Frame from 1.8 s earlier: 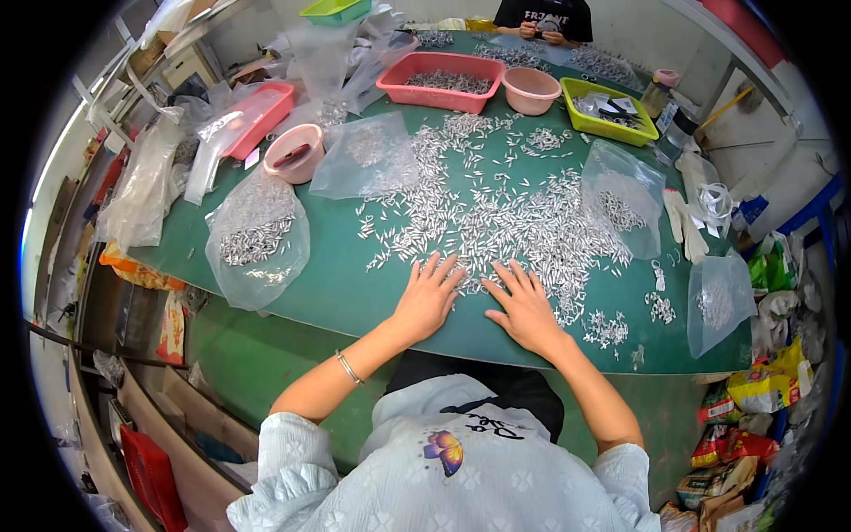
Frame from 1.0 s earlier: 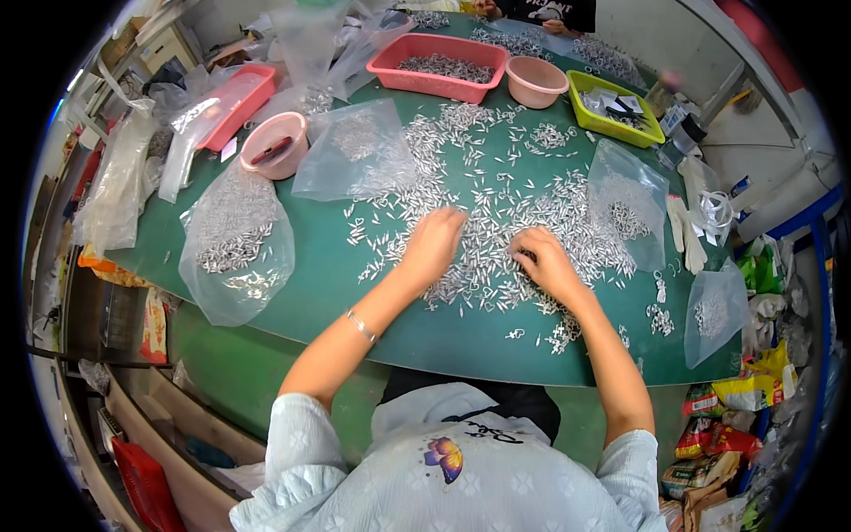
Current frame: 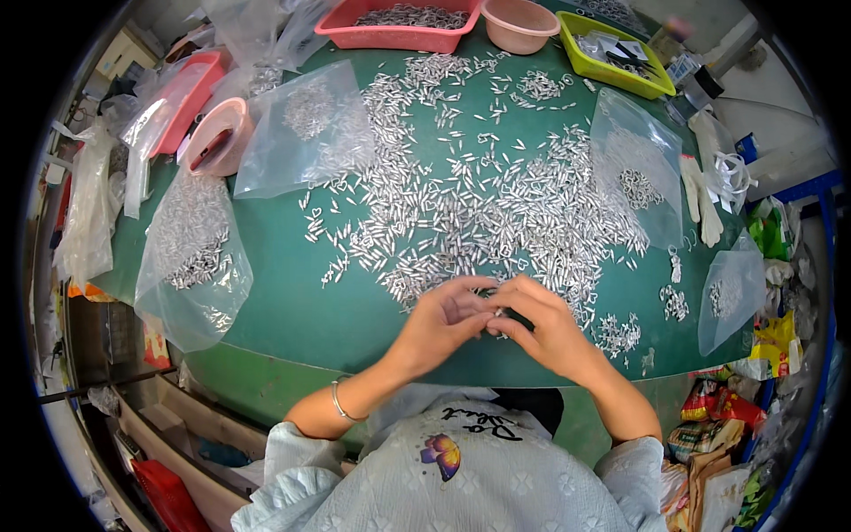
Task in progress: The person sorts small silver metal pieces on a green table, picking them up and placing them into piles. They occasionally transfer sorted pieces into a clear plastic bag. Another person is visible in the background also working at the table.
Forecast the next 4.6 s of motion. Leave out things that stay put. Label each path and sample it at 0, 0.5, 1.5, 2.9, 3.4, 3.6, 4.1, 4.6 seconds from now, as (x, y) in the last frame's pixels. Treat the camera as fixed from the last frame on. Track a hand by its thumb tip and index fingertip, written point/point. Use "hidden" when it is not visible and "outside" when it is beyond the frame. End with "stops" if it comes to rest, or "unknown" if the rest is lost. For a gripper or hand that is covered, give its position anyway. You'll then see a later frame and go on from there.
left hand: (485, 315)/(494, 282) (469, 250)/(467, 239) (493, 312)/(502, 301) (451, 299)/(454, 285) (456, 298)/(459, 279) (456, 303)/(459, 290) (450, 292)/(449, 281) (556, 247)/(573, 227)
right hand: (492, 326)/(490, 305) (565, 292)/(551, 292) (543, 306)/(518, 305) (463, 293)/(459, 284) (473, 284)/(464, 292) (474, 288)/(469, 286) (498, 276)/(502, 267) (600, 269)/(585, 270)

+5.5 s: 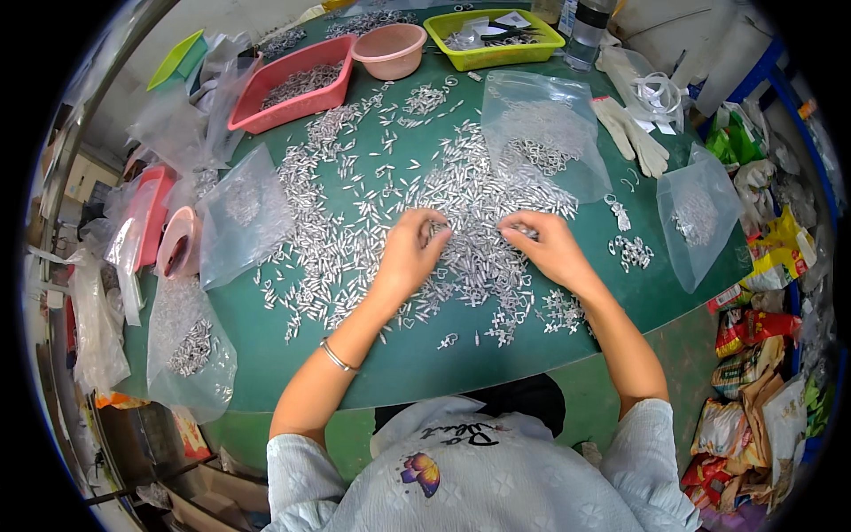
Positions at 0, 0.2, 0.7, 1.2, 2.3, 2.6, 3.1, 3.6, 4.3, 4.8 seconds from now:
left hand: (443, 236)/(440, 222) (439, 248)/(441, 231) (432, 245)/(430, 224) (426, 261)/(428, 247) (342, 316)/(358, 299) (408, 347)/(423, 334) (410, 364)/(423, 353) (352, 329)/(343, 316) (344, 312)/(342, 299) (506, 352)/(534, 359)
right hand: (504, 233)/(503, 226) (475, 267)/(475, 243) (474, 239)/(471, 221) (489, 265)/(487, 260) (444, 277)/(455, 276) (455, 274)/(462, 279) (428, 268)/(427, 257) (435, 269)/(438, 264) (434, 264)/(442, 264) (570, 323)/(555, 331)

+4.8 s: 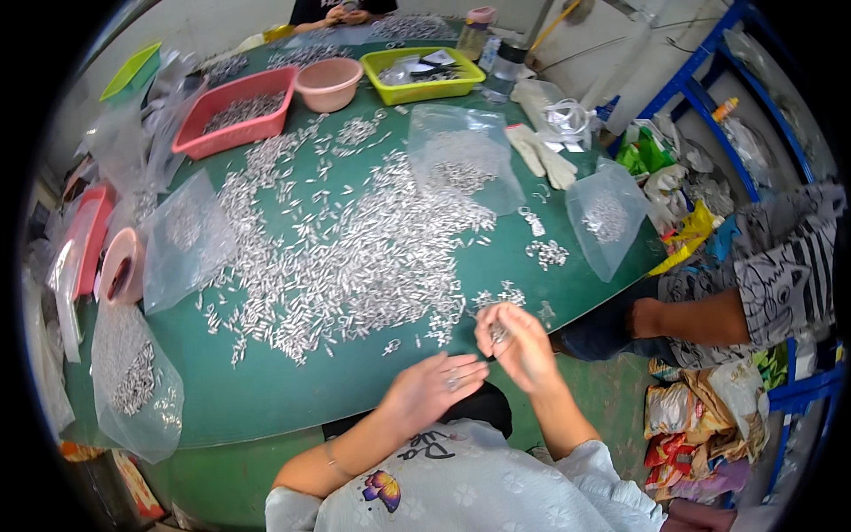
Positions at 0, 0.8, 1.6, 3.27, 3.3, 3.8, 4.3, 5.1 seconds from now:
small bunch of silver charms: (547, 253) (534, 251) (503, 242) (514, 263) (513, 264) (512, 274) (567, 257) (597, 221)
left hand: (445, 353)/(473, 357) (523, 255)/(515, 240) (508, 221)/(510, 229) (518, 247)/(523, 245) (519, 248)/(524, 248) (513, 255)/(522, 258) (564, 242)/(565, 230) (537, 273)/(541, 255)
right hand: (501, 313)/(489, 322) (530, 258)/(543, 249) (563, 242)/(568, 241) (537, 260)/(547, 256) (537, 260)/(547, 257) (565, 237)/(560, 243) (576, 247)/(564, 233) (599, 219)/(609, 206)

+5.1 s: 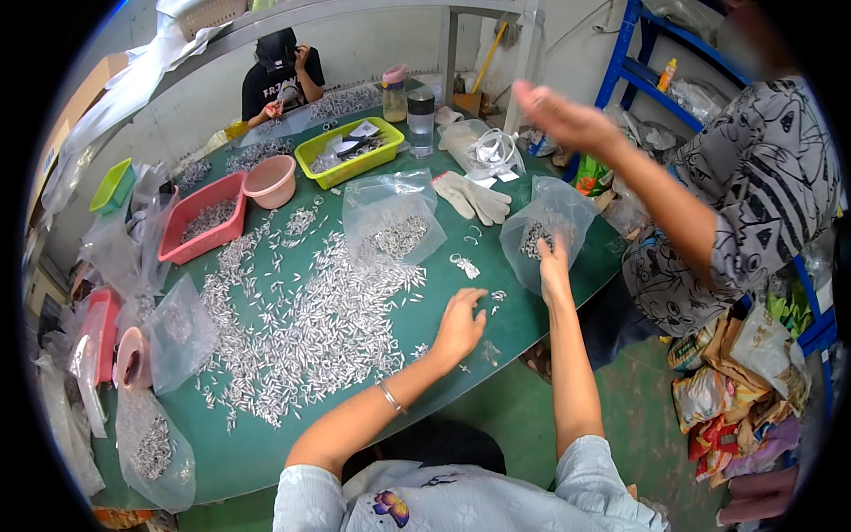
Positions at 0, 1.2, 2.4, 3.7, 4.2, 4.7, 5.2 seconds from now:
left hand: (481, 312)/(483, 293) (365, 395)/(361, 370) (291, 399)/(293, 392) (323, 423)/(312, 406) (317, 412)/(310, 402) (292, 428)/(307, 425) (299, 440)/(301, 422)
right hand: (539, 239)/(548, 223) (426, 338)/(421, 323) (342, 374)/(334, 368) (338, 388)/(334, 379) (356, 401)/(349, 394) (362, 404)/(357, 398) (319, 395)/(309, 384)

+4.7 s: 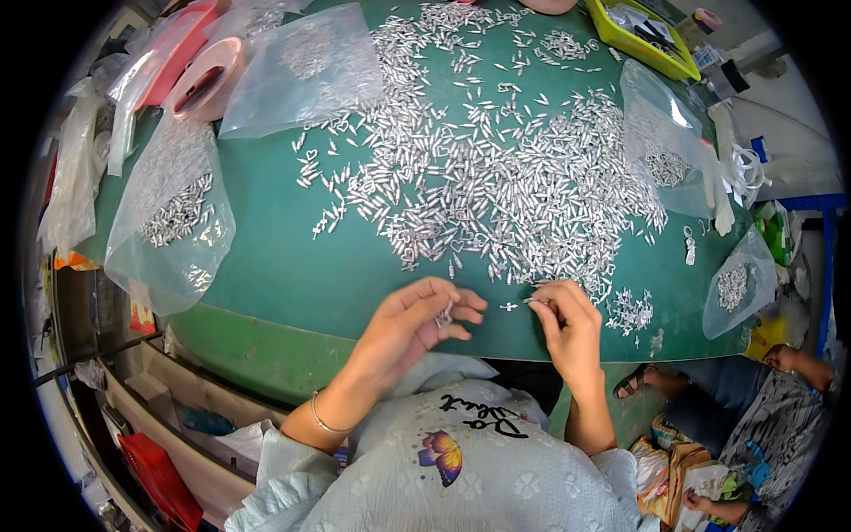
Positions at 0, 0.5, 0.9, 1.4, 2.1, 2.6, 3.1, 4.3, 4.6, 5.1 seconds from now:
bunch of silver heart-shaped charms: hidden hidden hidden hidden hidden (427, 301) (418, 298) (383, 296) stops
left hand: (439, 290)/(462, 296) (421, 299)/(442, 279) (425, 312)/(443, 289) (444, 265)/(453, 250) (428, 278)/(434, 261) (433, 318)/(429, 286) (432, 317)/(432, 299) (456, 335)/(485, 342) (467, 324)/(499, 337) (475, 329)/(513, 342)
right hand: (534, 305)/(537, 297) (492, 260)/(492, 240) (496, 282)/(499, 260) (488, 310)/(485, 296) (497, 303)/(499, 282) (473, 300)/(472, 278) (453, 301)/(430, 280) (482, 364)/(472, 343) (515, 316)/(519, 295) (517, 347)/(515, 337)

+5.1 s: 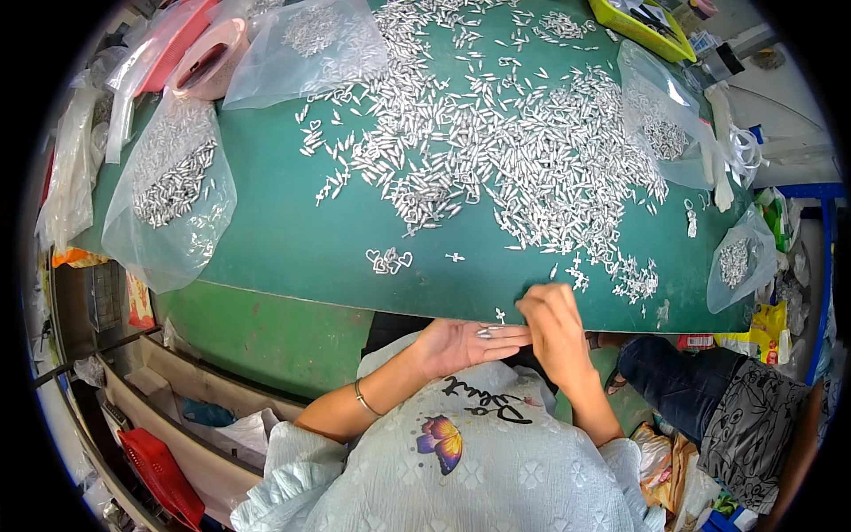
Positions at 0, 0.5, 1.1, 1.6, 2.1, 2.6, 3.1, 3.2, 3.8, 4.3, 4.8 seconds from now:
handful of silver spike beads: (485, 332) (475, 342) (477, 343) (472, 340) (477, 337) (483, 338) (485, 337) (485, 337) (479, 340) (474, 339) (469, 339)
left hand: (480, 300)/(518, 314) (492, 319)/(504, 326) (473, 305)/(510, 321) (473, 308)/(511, 317) (489, 310)/(514, 323) (492, 301)/(528, 324) (488, 301)/(525, 321) (487, 300)/(529, 320) (496, 321)/(505, 319) (494, 325)/(496, 323) (487, 323)/(490, 323)
right hand: (523, 317)/(521, 305) (481, 294)/(480, 275) (493, 345)/(487, 328) (493, 342)/(491, 330) (525, 302)/(529, 289) (543, 259)/(553, 247) (533, 290)/(535, 279) (546, 272)/(548, 267) (534, 288)/(538, 266) (566, 293)/(577, 275) (594, 298)/(609, 285)

